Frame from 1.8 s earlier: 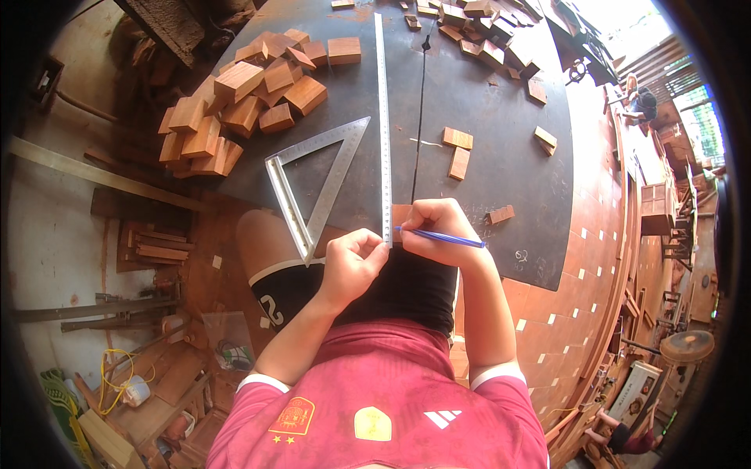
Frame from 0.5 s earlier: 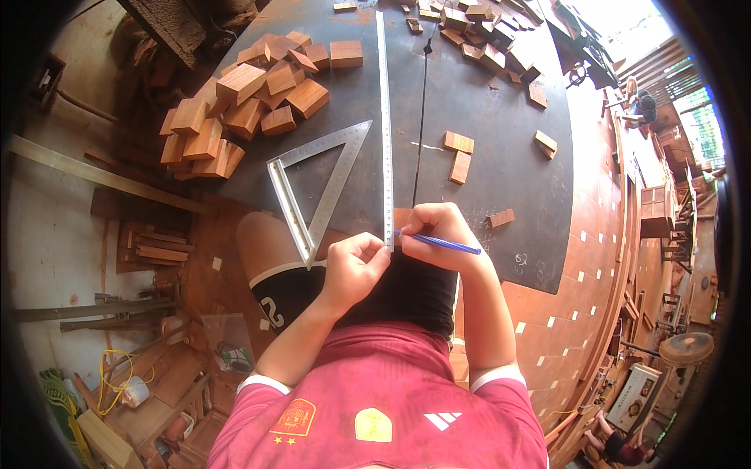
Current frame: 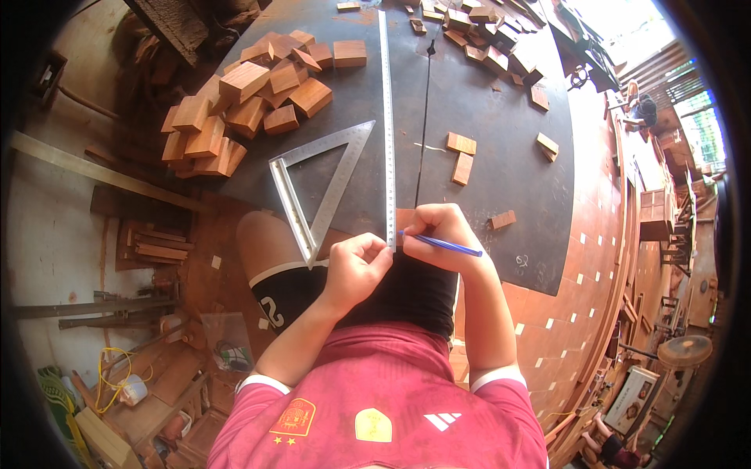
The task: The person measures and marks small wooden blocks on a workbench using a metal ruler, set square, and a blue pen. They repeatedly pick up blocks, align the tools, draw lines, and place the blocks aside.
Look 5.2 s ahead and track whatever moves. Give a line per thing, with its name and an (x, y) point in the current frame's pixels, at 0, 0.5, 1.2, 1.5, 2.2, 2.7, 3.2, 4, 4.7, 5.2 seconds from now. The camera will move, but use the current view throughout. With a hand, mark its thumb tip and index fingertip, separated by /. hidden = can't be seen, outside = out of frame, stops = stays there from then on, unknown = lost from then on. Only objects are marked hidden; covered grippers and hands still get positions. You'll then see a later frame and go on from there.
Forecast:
metal set square: (317, 182) (317, 182) (317, 182) (317, 182) (317, 182) (317, 182) (317, 182) (320, 194) (372, 211) (374, 211)
blue pen: (442, 243) (442, 242) (443, 235) (442, 236) (441, 237) (439, 238) (469, 247) (429, 251) (430, 252) (453, 259)
small wooden block: (404, 223) (404, 223) (404, 223) (404, 223) (404, 223) (404, 223) (404, 223) (415, 230) (419, 231) (424, 232)
right hand: (408, 239)/(414, 238) (407, 240)/(414, 239) (406, 224)/(416, 226) (406, 224)/(415, 226) (402, 226)/(414, 229) (402, 225)/(413, 228) (435, 228)/(444, 208) (406, 245)/(431, 212) (409, 247)/(429, 217) (427, 234)/(436, 214)

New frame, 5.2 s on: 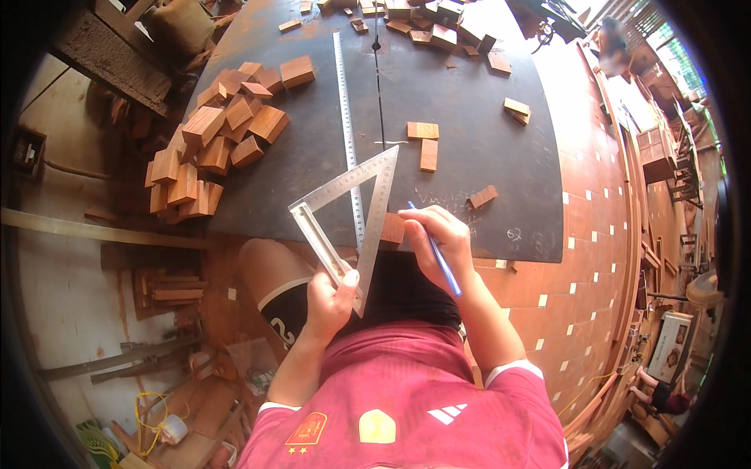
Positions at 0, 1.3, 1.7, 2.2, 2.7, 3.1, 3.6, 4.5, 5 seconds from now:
metal set square: (346, 218) (346, 217) (346, 217) (346, 218) (348, 218) (346, 216) (358, 218) (358, 219) (298, 205)
blue pen: (434, 249) (425, 235) (424, 235) (424, 237) (420, 248) (456, 242) (439, 240) (430, 278) (441, 252)
left hand: (355, 273)/(351, 272) (344, 264)/(348, 258) (347, 264)/(349, 255) (349, 261)/(350, 267) (351, 264)/(351, 256) (348, 265)/(353, 256) (360, 267)/(361, 259) (359, 266)/(362, 269) (286, 242)/(297, 252)
right hand: (403, 229)/(407, 208) (389, 222)/(404, 227) (388, 222)/(402, 227) (390, 221)/(404, 227) (387, 242)/(399, 245) (418, 229)/(423, 226) (407, 225)/(412, 225) (398, 268)/(407, 269) (411, 239)/(426, 221)

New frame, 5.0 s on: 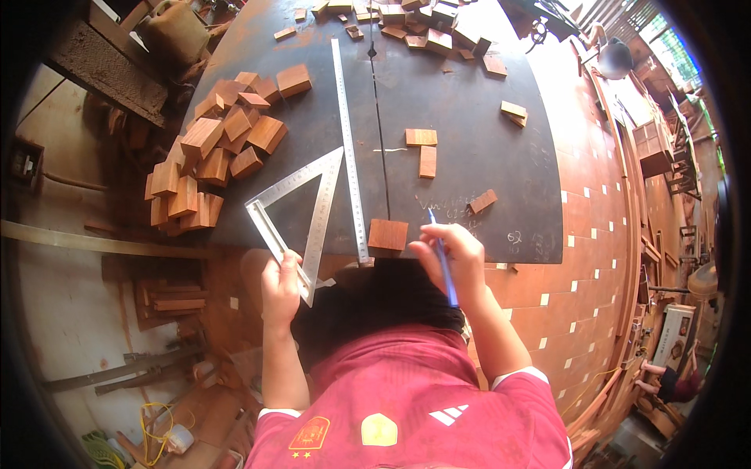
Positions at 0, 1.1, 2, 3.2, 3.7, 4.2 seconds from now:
blue pen: (444, 258) (444, 287) (460, 268) (477, 114) (429, 45) (471, 191)
small wooden block: (387, 234) (381, 265) (295, 239) (227, 196) stops
left hand: (288, 251)/(299, 261) (399, 286)/(360, 247) (316, 254)/(275, 228) (266, 285)/(240, 272) (297, 326)/(265, 326) (317, 310)/(292, 300)
right hand: (413, 246)/(427, 228) (403, 261)/(393, 257) (436, 248)/(437, 243) (456, 95)/(474, 89) (429, 44)/(448, 44) (455, 199)/(455, 165)

